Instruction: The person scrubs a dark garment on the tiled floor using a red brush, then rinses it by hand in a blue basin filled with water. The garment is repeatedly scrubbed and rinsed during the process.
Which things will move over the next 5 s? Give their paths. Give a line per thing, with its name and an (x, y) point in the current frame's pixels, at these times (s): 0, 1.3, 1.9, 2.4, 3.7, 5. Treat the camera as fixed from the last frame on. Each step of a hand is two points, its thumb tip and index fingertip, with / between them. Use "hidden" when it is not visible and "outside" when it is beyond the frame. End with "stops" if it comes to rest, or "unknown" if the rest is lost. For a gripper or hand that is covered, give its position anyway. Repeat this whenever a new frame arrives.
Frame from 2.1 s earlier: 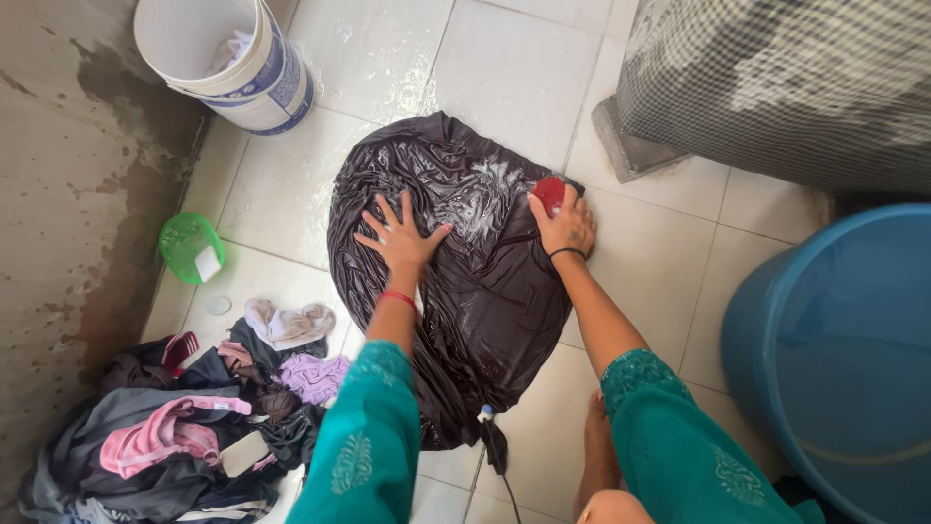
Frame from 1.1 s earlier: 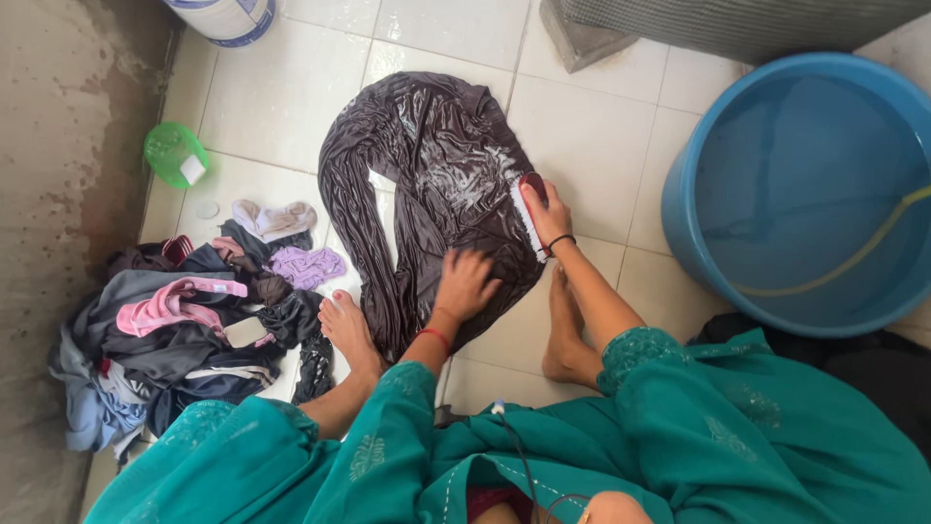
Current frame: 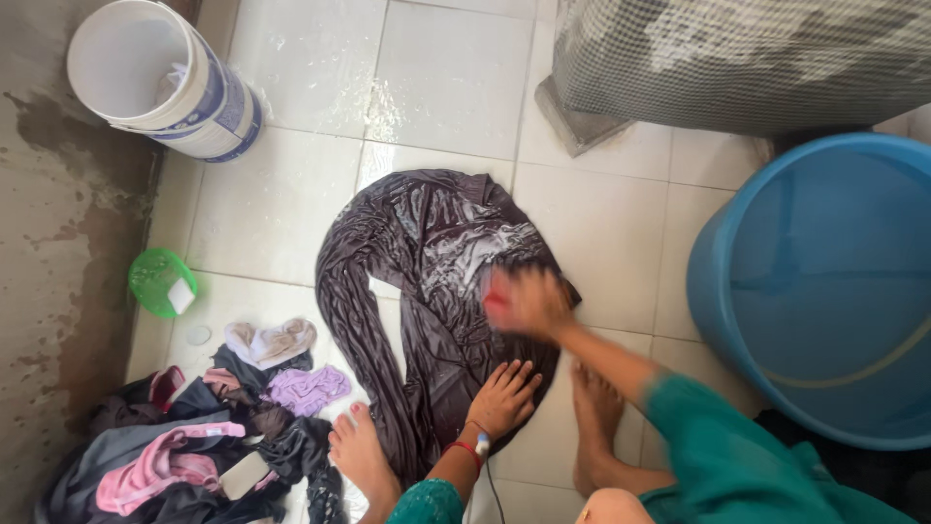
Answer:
dark brown garment: (439, 298) (463, 331) (458, 312) (456, 305) (479, 311) (492, 331)
red scrub brush with white bristles: (503, 300) (538, 315) (501, 229) (501, 259) (505, 318) (565, 236)
left hand: (530, 405)/(537, 380) (557, 396)/(567, 369) (565, 403)/(576, 366) (563, 398)/(573, 359) (510, 396)/(502, 381) (504, 404)/(499, 386)
right hand: (493, 311)/(502, 270) (536, 346)/(538, 294) (495, 247)/(500, 226) (489, 276)/(502, 233) (504, 334)/(518, 308) (549, 258)/(550, 223)

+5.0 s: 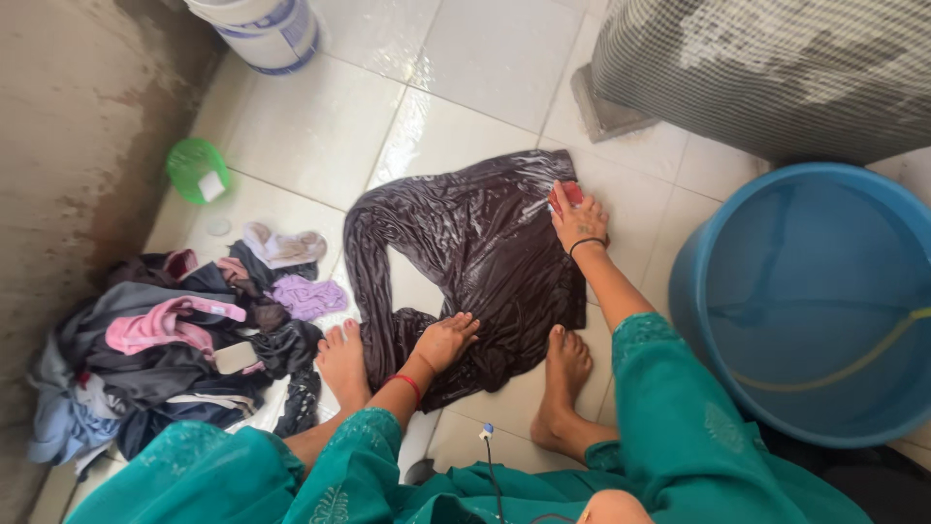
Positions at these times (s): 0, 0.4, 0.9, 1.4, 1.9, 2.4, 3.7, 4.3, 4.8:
dark brown garment: (477, 269) (469, 258) (463, 289) (462, 280) (501, 276) (480, 306) (485, 306) (506, 272) (504, 284)
red scrub brush with white bristles: (567, 201) (564, 196) (506, 215) (482, 210) (455, 277) (507, 152) (389, 242) stops
left hand: (472, 336)/(471, 321) (441, 292)/(426, 253) (461, 356)/(450, 348) (465, 351)/(453, 345) (477, 334)/(455, 309) (482, 347)/(466, 346) (479, 311)/(473, 288) (504, 290)/(497, 266) (495, 247)/(476, 224)
right hand: (546, 215)/(556, 182) (546, 210)/(558, 174) (489, 225)/(512, 219) (467, 220)/(473, 204) (452, 286)/(449, 267) (489, 168)/(498, 160) (513, 262)/(527, 262) (547, 248)/(538, 244) (543, 245)/(557, 244)

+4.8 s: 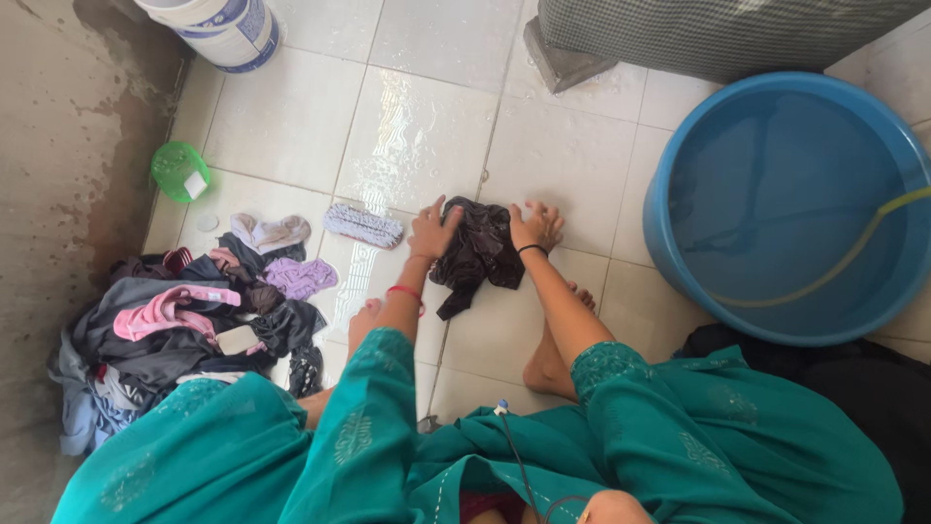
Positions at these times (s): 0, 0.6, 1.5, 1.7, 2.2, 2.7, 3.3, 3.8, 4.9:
dark brown garment: (477, 250) (463, 280) (466, 291) (475, 283) (474, 296) (480, 299) (459, 284) (463, 282) (510, 74)
left hand: (461, 213)/(441, 197) (457, 278)/(451, 283) (453, 237)/(452, 247) (451, 235)/(445, 251) (494, 315)/(481, 285) (474, 302)/(461, 278) (393, 267)/(395, 259) (452, 304)/(413, 249) (453, 218)/(453, 184)
right hand: (509, 208)/(524, 207) (451, 302)/(471, 279) (463, 253)/(471, 251) (528, 247)/(524, 237) (505, 314)/(513, 272) (504, 287)/(506, 263) (493, 222)/(511, 217) (483, 299)/(496, 249) (631, 135)/(615, 128)

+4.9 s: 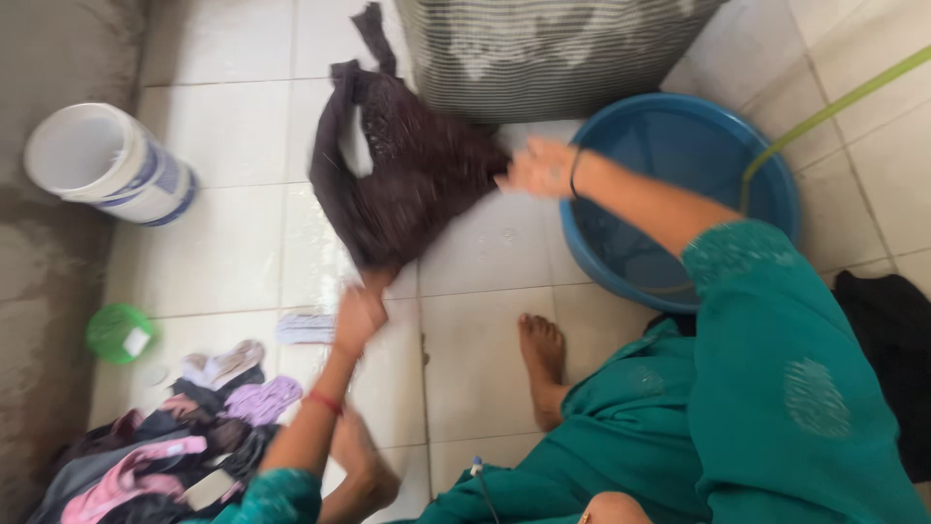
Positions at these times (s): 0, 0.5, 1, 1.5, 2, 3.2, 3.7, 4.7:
dark brown garment: (407, 167) (430, 193) (415, 173) (447, 197) (452, 219) (473, 220) (462, 221) (491, 236)
left hand: (397, 303)/(388, 272) (422, 293)/(422, 279) (508, 241)/(502, 228) (538, 280)/(541, 252) (450, 283)/(443, 252) (520, 258)/(503, 228) (467, 287)/(460, 255) (416, 210)/(406, 210)
right hand: (529, 184)/(514, 182) (690, 177)/(707, 167) (605, 147)/(592, 141) (628, 169)/(608, 160) (686, 171)/(694, 164) (568, 166)/(555, 166) (668, 174)/(660, 177) (630, 168)/(612, 164)

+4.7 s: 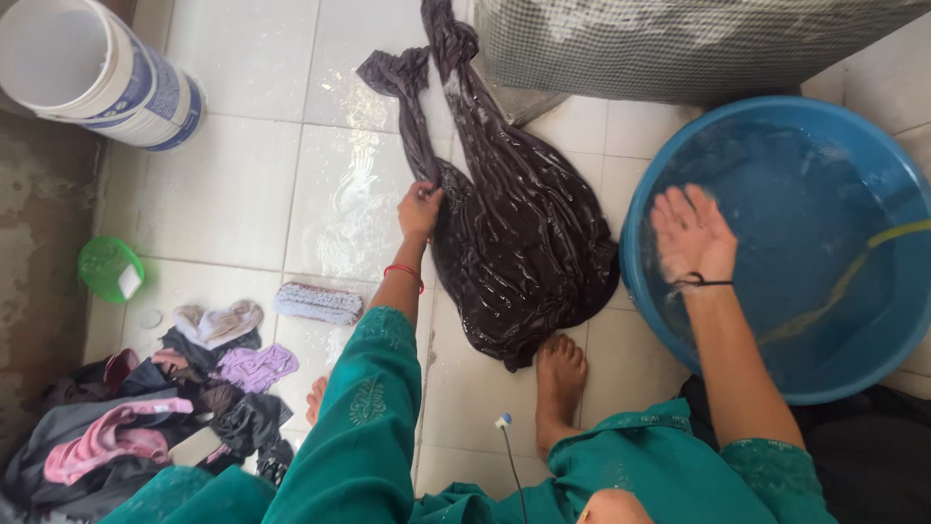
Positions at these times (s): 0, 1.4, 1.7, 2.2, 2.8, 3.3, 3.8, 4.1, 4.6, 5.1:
dark brown garment: (516, 233) (499, 248) (515, 249) (532, 283) (529, 259) (538, 269) (546, 293) (535, 288) (538, 303) (525, 329)
left hand: (436, 191)/(425, 188) (493, 282)/(481, 236) (578, 333)/(568, 288) (515, 299)/(519, 253) (581, 308)/(575, 275) (557, 259)/(546, 252) (543, 274)/(527, 233) (534, 268)/(517, 225) (569, 283)/(552, 254) (516, 343)/(499, 313)
right hand: (706, 204)/(682, 191) (758, 242)/(761, 240) (691, 220)/(660, 209) (775, 240)/(786, 235) (671, 215)/(657, 210) (715, 244)/(692, 237) (731, 224)/(732, 216) (723, 240)/(708, 236) (551, 251)/(561, 233) (505, 306)/(523, 297)

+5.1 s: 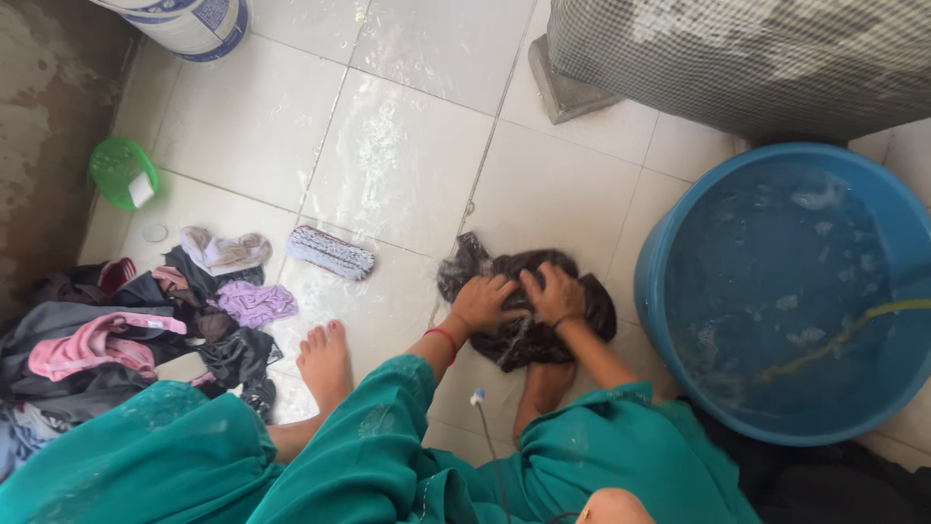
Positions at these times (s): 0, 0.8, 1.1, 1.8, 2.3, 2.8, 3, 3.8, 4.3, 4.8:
dark brown garment: (535, 306) (540, 317) (536, 335) (536, 321) (608, 318) (705, 302) (703, 269) (753, 237) (772, 242) (783, 246)
left hand: (525, 317)/(513, 285) (518, 281)/(494, 247) (559, 339)/(547, 310) (545, 301)/(535, 292) (670, 280)/(648, 260) (667, 310)/(670, 292) (654, 302)/(661, 278) (700, 269)/(700, 244) (694, 218)/(697, 212) (684, 253)/(733, 209)
right hand: (521, 279)/(540, 275) (558, 286)/(582, 262) (537, 367)/(559, 307) (539, 327)/(556, 298) (642, 304)/(633, 289) (730, 344)/(771, 338) (665, 339)/(692, 305) (702, 302)/(723, 284) (714, 306)/(758, 282) (744, 300)/(767, 306)

